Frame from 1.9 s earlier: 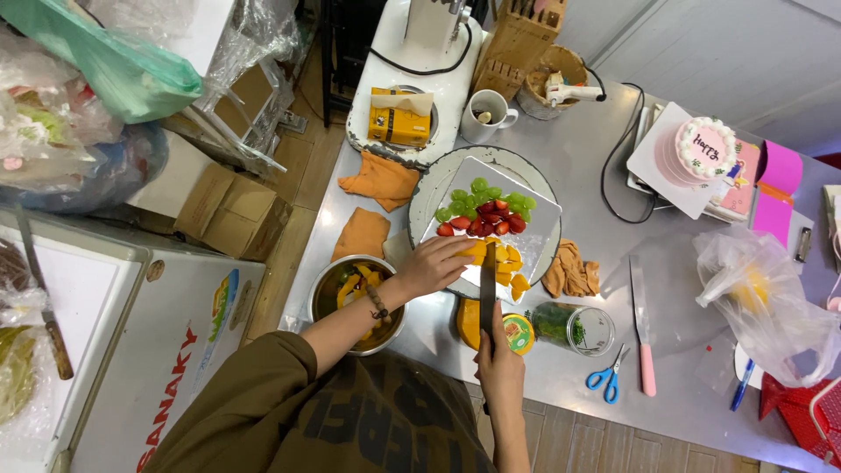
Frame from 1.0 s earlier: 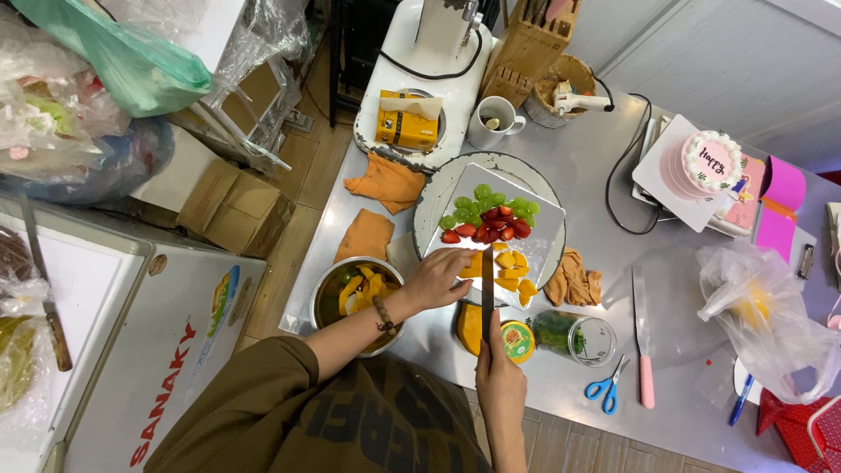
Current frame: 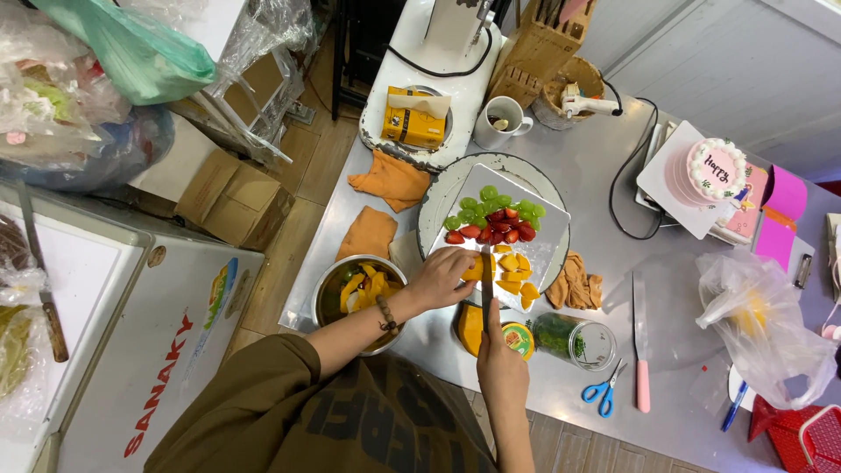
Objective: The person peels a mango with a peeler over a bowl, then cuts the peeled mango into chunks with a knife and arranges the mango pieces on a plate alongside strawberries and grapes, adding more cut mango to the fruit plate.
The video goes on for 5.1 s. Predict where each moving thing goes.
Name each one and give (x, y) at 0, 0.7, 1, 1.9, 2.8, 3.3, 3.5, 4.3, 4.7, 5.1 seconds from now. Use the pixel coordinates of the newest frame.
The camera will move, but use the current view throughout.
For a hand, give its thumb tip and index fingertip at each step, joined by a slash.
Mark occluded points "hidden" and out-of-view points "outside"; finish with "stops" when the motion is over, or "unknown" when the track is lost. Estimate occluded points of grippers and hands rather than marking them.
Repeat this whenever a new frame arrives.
black-handled cleaver knife: (486, 301) (487, 302) (488, 300) (487, 294) (482, 295) (484, 293) (483, 292) (525, 356) (516, 340) (518, 342)
cut mango pieces: (480, 267) (481, 266) (482, 267) (481, 263) (483, 266) (486, 265) (491, 264) (507, 260) (498, 261) (496, 263)
left hand: (474, 282)/(472, 262) (477, 280)/(475, 259) (478, 284)/(479, 258) (471, 276)/(469, 254) (472, 274)/(470, 261) (473, 277)/(471, 262) (472, 266)/(473, 252) (509, 305)/(514, 289) (490, 306)/(494, 289) (488, 284)/(485, 279)
right hand: (484, 337)/(497, 300) (487, 339)/(498, 303) (486, 338)/(499, 302) (482, 336)/(497, 301) (477, 332)/(492, 298) (479, 329)/(494, 295) (480, 329)/(494, 294) (518, 374)/(543, 351) (510, 356)/(534, 334) (511, 357)/(536, 335)

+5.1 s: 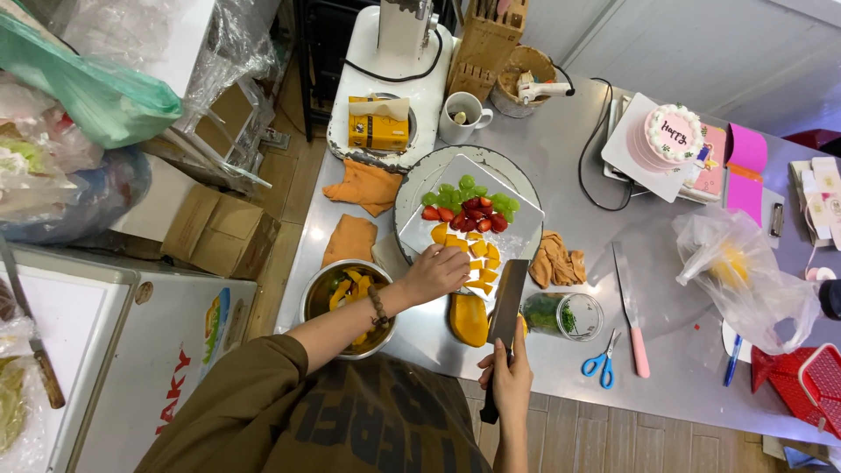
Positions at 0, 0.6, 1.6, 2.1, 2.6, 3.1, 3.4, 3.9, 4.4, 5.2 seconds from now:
black-handled cleaver knife: (502, 327) (504, 327) (502, 328) (517, 330) (491, 254) (522, 234) (531, 277) (526, 278) (485, 244) (506, 300)
left hand: (466, 274)/(463, 270) (473, 292)/(471, 283) outside (437, 289)/(435, 267) (420, 290)/(420, 255) (417, 246)/(416, 209) (439, 230)/(435, 196) (450, 208)/(455, 184) (426, 292)/(429, 268) (424, 295)/(426, 264)
right hand: (497, 343)/(519, 318) (499, 343)/(522, 317) (495, 343)/(519, 324) (511, 350)/(528, 324) (515, 269)/(513, 262) (529, 257)/(536, 257) (508, 292)/(534, 291) (513, 293)/(529, 293) (500, 251)/(507, 248) (522, 308)/(530, 303)

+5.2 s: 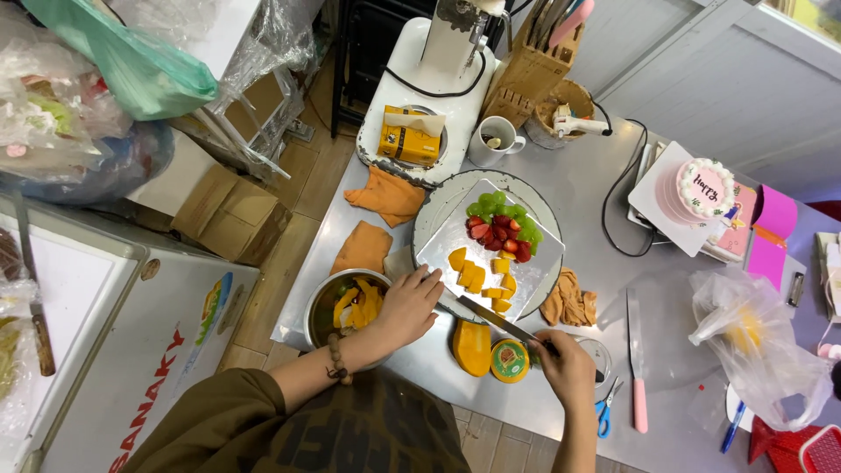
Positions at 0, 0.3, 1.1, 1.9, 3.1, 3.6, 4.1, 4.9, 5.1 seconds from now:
black-handled cleaver knife: (515, 332) (498, 308) (508, 301) (529, 400) (342, 410) (350, 399) (355, 380) (358, 366) (364, 357)
whole mango: (473, 347) (473, 347) (473, 347) (471, 334) (363, 327) (350, 357) (348, 358) (322, 409) (304, 409)
square silver cake board: (489, 252) (489, 252) (491, 264) (465, 302) stops
cut mango pieces: (484, 277) (479, 272) (492, 264) (465, 303) stops
strip of mango peel: hidden hidden hidden hidden hidden (368, 403) (365, 416) (387, 389) (393, 390)
left hand: (433, 316)/(439, 285) (429, 318)/(435, 281) (430, 322)/(440, 285) (458, 364)/(472, 312) (350, 293)/(385, 296) (351, 330)/(371, 285) (341, 347)/(378, 290) (348, 411)/(349, 325) (331, 438)/(335, 319)
right hand: (531, 343)/(539, 339) (515, 313)/(523, 310) (524, 302)/(535, 301) (523, 423)/(511, 410) (363, 434)/(379, 376) (378, 423)/(398, 353) (386, 412)/(405, 338) (375, 400)/(394, 333) (375, 398)/(392, 327)

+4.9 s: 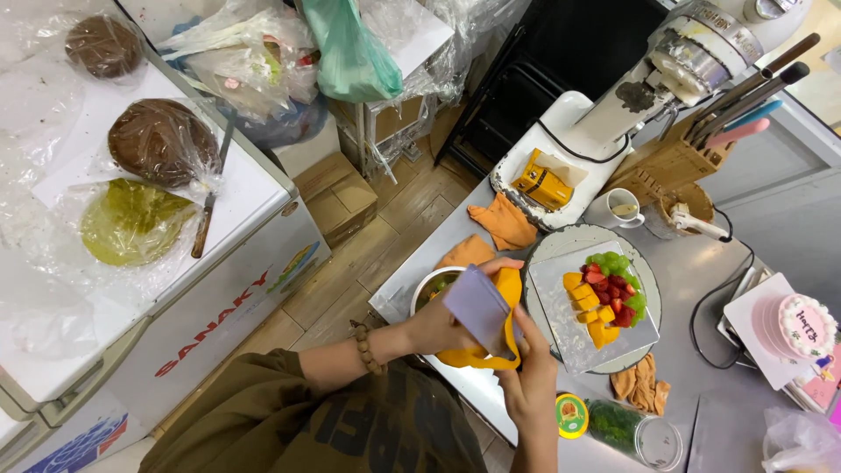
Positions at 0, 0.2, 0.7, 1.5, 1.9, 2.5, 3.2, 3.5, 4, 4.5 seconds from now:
black-handled cleaver knife: (488, 322) (492, 317) (534, 309) (450, 325) (438, 318) (447, 309) (491, 296) (500, 288) (480, 311) (424, 300)
whole mango: (480, 328) (474, 319) (456, 316) (456, 267) (462, 266) (474, 280) (444, 327) (452, 315) (420, 274) (448, 265)
strip of mango peel: (507, 349) (510, 354) (545, 354) hidden hidden hidden hidden hidden hidden hidden
strip of mango peel: hidden hidden hidden hidden hidden (474, 338) (517, 342) (529, 337) hidden hidden
left hand: (491, 343)/(514, 276) (477, 356)/(510, 264) (464, 337)/(485, 255) (444, 235)/(478, 244) (455, 244)/(486, 250) (462, 281)/(498, 285) (457, 328)/(506, 273) (450, 311)/(489, 270) (413, 249)/(446, 251) (429, 240)/(456, 249)
right hand: (497, 354)/(525, 307) (497, 352)/(521, 304) (530, 344)/(535, 292) (455, 356)/(490, 308) (448, 352)/(480, 305) (467, 351)/(497, 302) (493, 339)/(523, 288) (502, 324)/(511, 273) (501, 307)/(468, 312) (431, 333)/(465, 285)

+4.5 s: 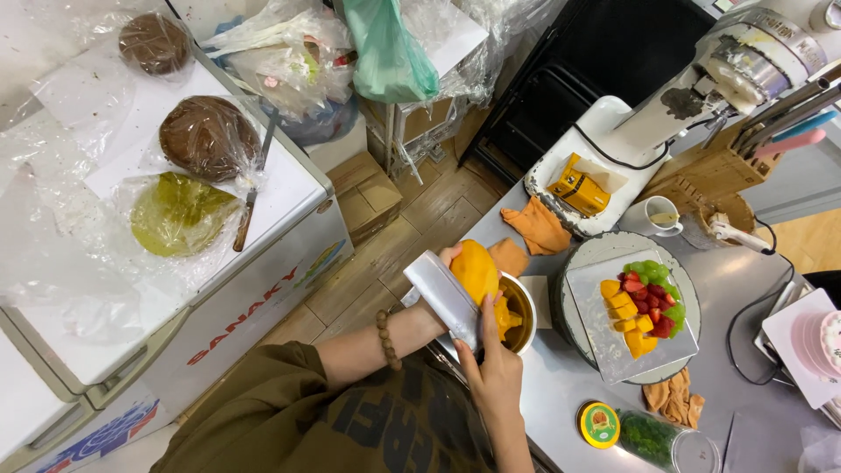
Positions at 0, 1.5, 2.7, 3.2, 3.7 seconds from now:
black-handled cleaver knife: (451, 307) (460, 305) (538, 295) (528, 317) (452, 316)
whole mango: (474, 273) (489, 269) (461, 314) (456, 279) (478, 275)
strip of mango peel: hidden (483, 327) (544, 338) hidden hidden
left hand: (455, 248)/(481, 258) (465, 262)/(498, 266) (451, 284)/(496, 258) (440, 249)/(471, 232) (457, 252)/(480, 241)
right hand: (456, 340)/(492, 295) (472, 347)/(508, 305) (523, 330)/(556, 293) (512, 347)/(555, 319) (452, 349)/(495, 310)

